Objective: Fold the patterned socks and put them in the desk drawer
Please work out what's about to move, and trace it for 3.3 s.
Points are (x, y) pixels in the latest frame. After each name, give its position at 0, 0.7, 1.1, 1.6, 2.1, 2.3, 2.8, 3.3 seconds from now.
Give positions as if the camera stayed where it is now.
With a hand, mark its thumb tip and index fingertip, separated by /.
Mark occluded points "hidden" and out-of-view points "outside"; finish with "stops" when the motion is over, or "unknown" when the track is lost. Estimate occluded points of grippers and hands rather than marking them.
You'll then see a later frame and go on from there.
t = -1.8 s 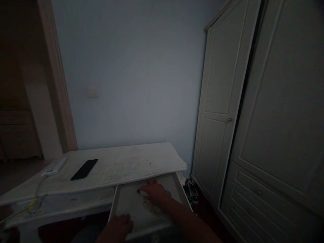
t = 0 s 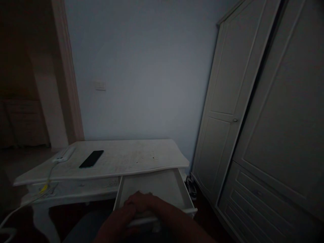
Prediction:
beige patterned cloth: (146, 197) (164, 201) (160, 201) (134, 197) (168, 200) (161, 196) (137, 195) (158, 208)
right hand: (127, 214)/(123, 210) (161, 192)/(158, 187) (163, 208)/(158, 188) (127, 212)/(122, 203) (167, 198)/(162, 195) (161, 194)/(156, 188) (127, 218)/(125, 215) (159, 214)/(153, 208)

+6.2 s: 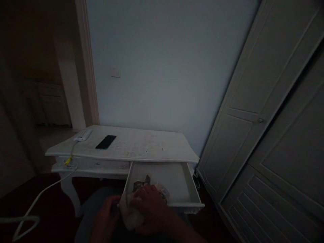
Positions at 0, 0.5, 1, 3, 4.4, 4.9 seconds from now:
beige patterned cloth: (140, 201) (170, 201) (167, 200) (161, 194) (156, 198) (176, 197)
left hand: (121, 206)/(121, 200) (126, 206)/(131, 181) (145, 210)/(147, 182) unknown
right hand: (133, 233)/(129, 204) (168, 218)/(163, 198) (168, 218)/(166, 199) (148, 213)/(150, 195) (151, 215)/(150, 194) (174, 209)/(170, 194)

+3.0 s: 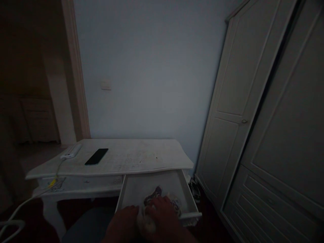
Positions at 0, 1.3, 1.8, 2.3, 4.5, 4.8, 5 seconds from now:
beige patterned cloth: (157, 209) (152, 214) (173, 210) (149, 212) (150, 213) (165, 206) (164, 200)
right hand: (144, 234)/(146, 212) (147, 235)/(146, 210) (171, 225)/(167, 207) (146, 233)/(144, 213) (141, 233)/(142, 213) (164, 209)/(161, 195) (160, 200)/(159, 183)

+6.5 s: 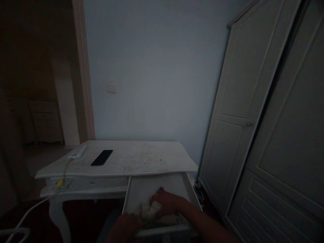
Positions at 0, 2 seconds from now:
beige patterned cloth: (156, 211) (144, 188)
right hand: (156, 222)/(150, 204) (144, 196)/(143, 186)

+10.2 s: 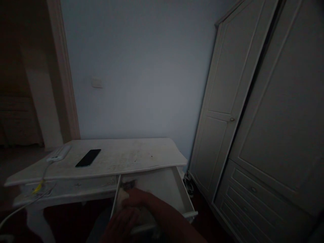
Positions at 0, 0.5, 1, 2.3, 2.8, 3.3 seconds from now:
beige patterned cloth: (127, 194) (184, 206) hidden (135, 219) (140, 225) (181, 215)
left hand: (134, 229)/(137, 217) (132, 235)/(129, 225) (132, 218)/(130, 215) (105, 219)/(113, 210) (138, 204)/(133, 221) (133, 219)/(133, 217)
right hand: (121, 210)/(122, 206) (185, 204)/(177, 201) unknown

